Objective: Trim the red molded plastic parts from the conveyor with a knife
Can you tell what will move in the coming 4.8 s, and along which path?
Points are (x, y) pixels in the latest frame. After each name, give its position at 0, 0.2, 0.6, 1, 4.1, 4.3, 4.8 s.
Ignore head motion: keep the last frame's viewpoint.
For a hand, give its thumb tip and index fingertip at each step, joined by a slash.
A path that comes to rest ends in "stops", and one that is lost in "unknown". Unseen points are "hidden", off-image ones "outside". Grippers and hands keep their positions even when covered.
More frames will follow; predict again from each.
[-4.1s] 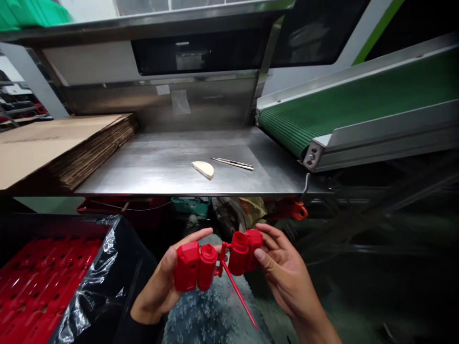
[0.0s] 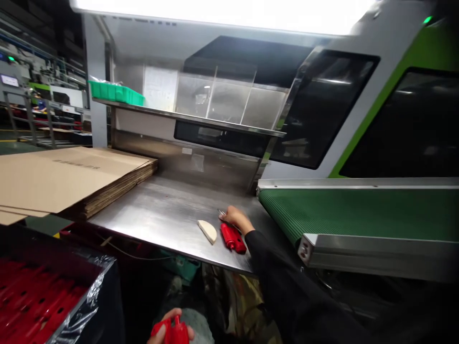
red molded plastic part: hidden (168, 337) (152, 312) (158, 340) (169, 220) stops
right hand: (221, 211)/(225, 209) (221, 207)/(225, 206) (199, 330)/(191, 314) outside/(180, 317) unknown

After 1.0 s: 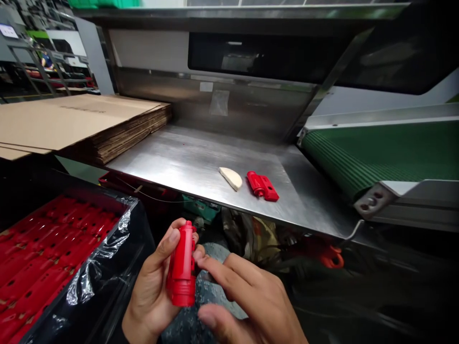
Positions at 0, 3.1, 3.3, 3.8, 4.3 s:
red molded plastic part: (183, 265) (189, 168) stops
red molded plastic part: (262, 186) hidden hidden hidden (204, 261)
left hand: (180, 234)/(183, 224) (304, 188)/(284, 175) unknown

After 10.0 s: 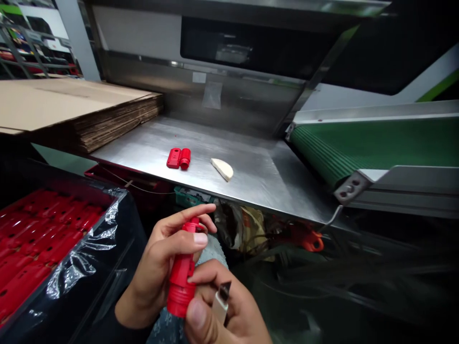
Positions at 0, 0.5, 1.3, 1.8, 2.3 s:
red molded plastic part: (184, 269) (166, 262) (186, 266) (184, 252) (182, 270)
slim utility knife: hidden (232, 276) (236, 158) (244, 160) (244, 160)
cream half-round pad: (223, 169) (223, 169) (223, 169) (210, 235) (204, 248)
left hand: (205, 234)/(216, 209) (186, 232)/(205, 208) (192, 238)/(193, 227) (175, 230)/(175, 218) (176, 225)/(196, 226)

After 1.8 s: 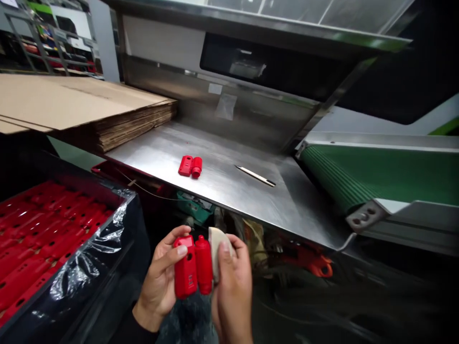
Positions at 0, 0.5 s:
red molded plastic part: (192, 267) (189, 285)
cream half-round pad: (219, 250) (213, 264)
left hand: (184, 241)/(185, 228) (185, 237)/(205, 239)
right hand: (234, 241)/(231, 234) (212, 266)/(219, 247)

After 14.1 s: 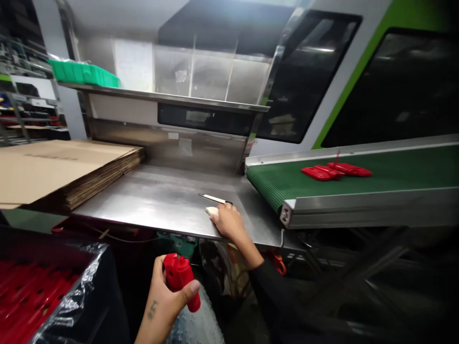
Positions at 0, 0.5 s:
cream half-round pad: (213, 212) (207, 282)
right hand: (214, 206)/(218, 204) (201, 274)/(208, 262)

